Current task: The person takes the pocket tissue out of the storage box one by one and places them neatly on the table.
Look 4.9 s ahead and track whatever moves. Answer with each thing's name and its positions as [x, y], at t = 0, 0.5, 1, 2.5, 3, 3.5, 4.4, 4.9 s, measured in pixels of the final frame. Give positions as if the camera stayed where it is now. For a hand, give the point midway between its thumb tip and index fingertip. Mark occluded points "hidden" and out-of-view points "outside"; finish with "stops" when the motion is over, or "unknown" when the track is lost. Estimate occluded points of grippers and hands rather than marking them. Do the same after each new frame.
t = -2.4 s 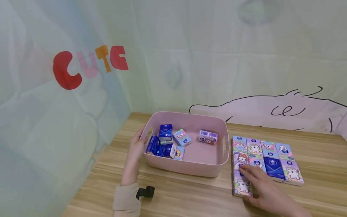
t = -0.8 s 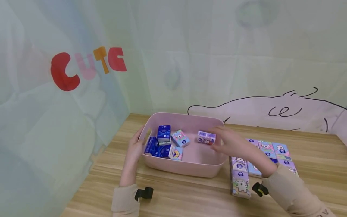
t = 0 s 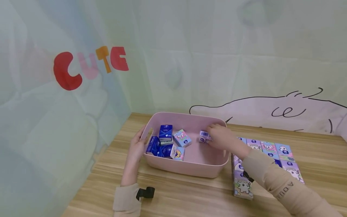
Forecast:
purple cartoon tissue pack: [207, 137] [207, 137] [206, 137] [228, 142] [256, 165] [264, 180] [262, 187] [262, 187]
right hand: [200, 136] [201, 137] [201, 135] [224, 140] [254, 162] [261, 175] [259, 181] [259, 182]

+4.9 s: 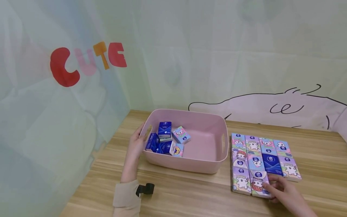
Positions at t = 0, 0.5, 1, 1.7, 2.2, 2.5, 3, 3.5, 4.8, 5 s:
right hand: [257, 178] [256, 179] [257, 178] [251, 153] [228, 147] [213, 141] [186, 142] [170, 143] [162, 146] [162, 146]

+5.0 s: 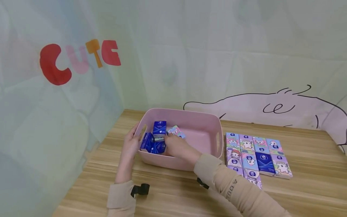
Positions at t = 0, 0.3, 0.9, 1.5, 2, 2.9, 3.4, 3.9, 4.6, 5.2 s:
dark blue tissue pack: [162, 148] [161, 147] [170, 141] [193, 138] [230, 154] [266, 183] [279, 188] [276, 187] [274, 186] [271, 185]
right hand: [157, 146] [157, 146] [167, 137] [192, 133] [231, 148] [265, 172] [276, 177] [271, 172] [271, 173] [268, 176]

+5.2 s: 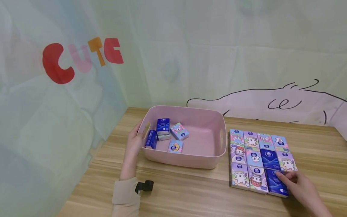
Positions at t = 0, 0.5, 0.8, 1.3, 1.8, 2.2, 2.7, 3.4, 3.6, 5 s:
right hand: [273, 173] [272, 175] [272, 175] [273, 168] [237, 150] [200, 139] [177, 139] [168, 142] [170, 142] [172, 144]

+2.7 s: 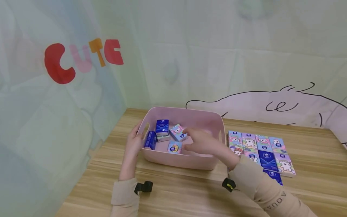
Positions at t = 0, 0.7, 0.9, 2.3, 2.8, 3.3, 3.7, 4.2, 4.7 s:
light blue tissue pack with yellow cartoon: [175, 148] [174, 148] [174, 148] [174, 147] [182, 137] [205, 136] [236, 147] [279, 165] [295, 182]
right hand: [176, 140] [168, 143] [169, 143] [171, 145] [178, 137] [198, 136] [228, 146] [270, 164] [287, 179]

